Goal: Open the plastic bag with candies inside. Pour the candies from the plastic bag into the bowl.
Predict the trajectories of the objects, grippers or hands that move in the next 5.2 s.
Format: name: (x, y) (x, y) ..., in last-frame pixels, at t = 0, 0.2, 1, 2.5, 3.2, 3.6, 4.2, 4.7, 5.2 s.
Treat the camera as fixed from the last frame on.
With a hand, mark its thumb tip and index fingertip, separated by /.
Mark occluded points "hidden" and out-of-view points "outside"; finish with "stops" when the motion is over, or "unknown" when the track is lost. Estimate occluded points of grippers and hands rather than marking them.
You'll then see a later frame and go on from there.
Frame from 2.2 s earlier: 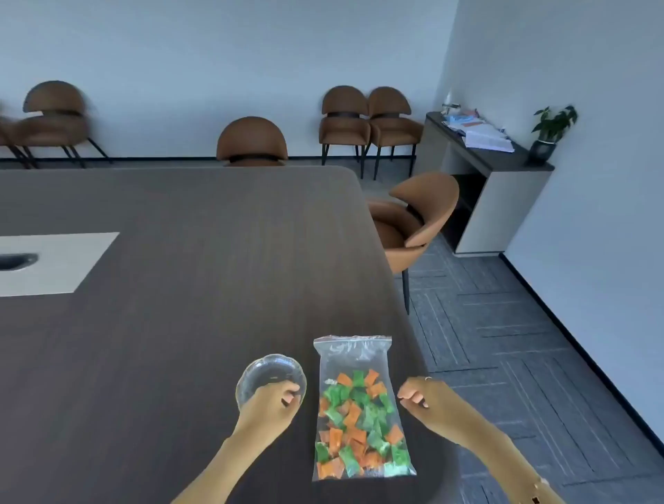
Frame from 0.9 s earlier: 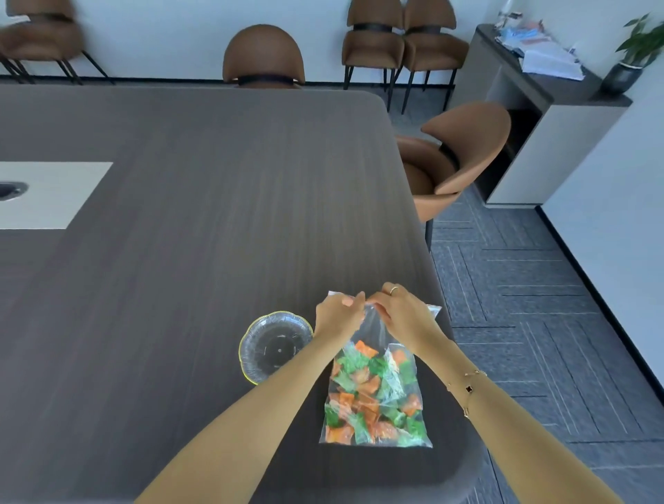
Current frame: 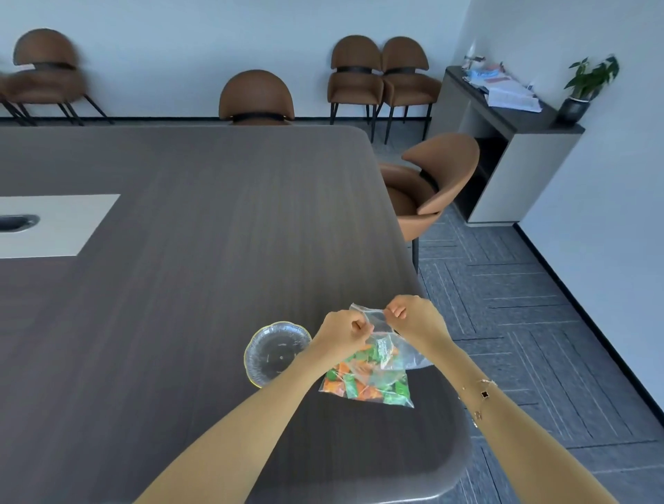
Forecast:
clear plastic zip bag: (373, 364) (370, 364) (368, 366) (332, 340) (295, 344) (271, 376) (279, 370) (267, 359) (262, 360)
orange and green wrapped candies: (368, 378) (367, 377) (366, 379) (346, 375) (302, 383) (277, 403) (276, 393) (263, 380) (262, 381)
left hand: (369, 323)/(367, 336) (357, 329)/(353, 339) (340, 345)/(331, 347) (306, 408)/(305, 346) (300, 393)/(294, 381) (279, 394)/(274, 377) (264, 382)/(266, 371) (261, 374)/(258, 377) (264, 377)/(257, 379)
right hand: (389, 310)/(388, 316) (368, 330)/(376, 332) (382, 348)/(398, 319) (357, 319)/(348, 314) (301, 313)/(302, 335) (278, 341)/(277, 357) (261, 390)/(315, 351) (263, 429)/(287, 345) (279, 422)/(286, 346)

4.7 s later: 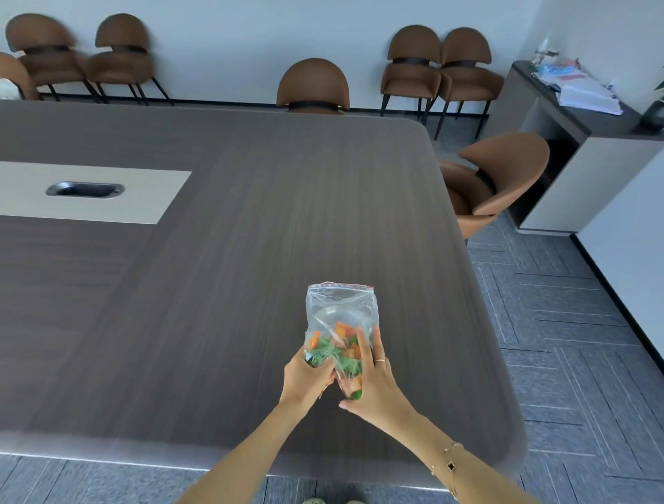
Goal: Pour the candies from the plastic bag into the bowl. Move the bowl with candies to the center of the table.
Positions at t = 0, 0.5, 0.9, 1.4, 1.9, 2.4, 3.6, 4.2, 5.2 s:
clear plastic zip bag: (341, 336) (336, 337) (338, 354) (339, 346) (340, 338) (343, 333) (340, 317) (339, 304) (281, 297)
orange and green wrapped candies: (338, 354) (336, 356) (335, 370) (341, 366) (342, 352) (343, 343) (340, 337) stops
left hand: (337, 349)/(333, 351) (339, 352)/(332, 353) (327, 368)/(313, 359) (319, 353)/(316, 366) (313, 332)/(305, 352) (312, 314)/(306, 326) (295, 304)/(287, 298) (302, 279)/(287, 275) (220, 318)/(227, 293)
right hand: (334, 400)/(361, 325) (347, 396)/(357, 327) (342, 394)/(342, 358) (359, 352)/(359, 338) (361, 334)/(372, 334) (373, 337)/(370, 322) (367, 300)/(376, 300) (366, 277)/(374, 275) (312, 323)/(295, 298)

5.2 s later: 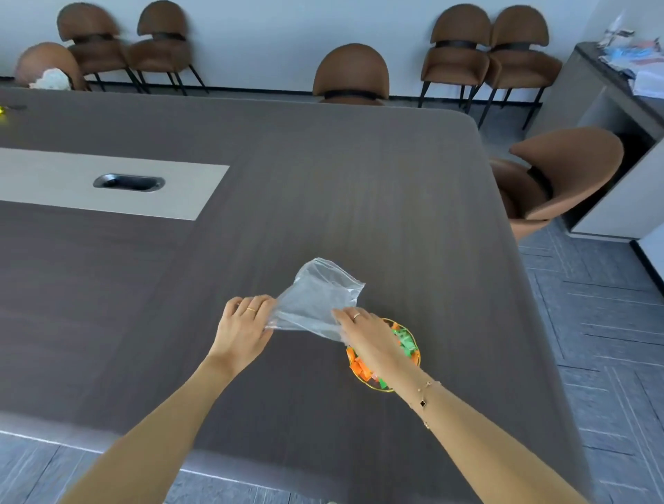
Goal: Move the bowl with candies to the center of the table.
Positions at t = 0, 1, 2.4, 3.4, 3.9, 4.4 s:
clear plastic zip bag: (316, 301) (309, 331) (300, 335) (300, 335) hidden hidden
gold-rimmed glass bowl: (384, 354) (384, 354) (394, 339) (412, 208) stops
orange and green wrapped candies: (384, 354) (384, 354) (393, 339) (411, 208) stops
left hand: (261, 330)/(269, 306) (279, 355)/(281, 339) (354, 345)/(358, 349) (384, 210)/(388, 213) (384, 216)/(386, 219) (384, 214)/(385, 220)
right hand: (356, 342)/(339, 314) (370, 357)/(358, 334) (424, 354)/(425, 347) (432, 218)/(431, 216) stops

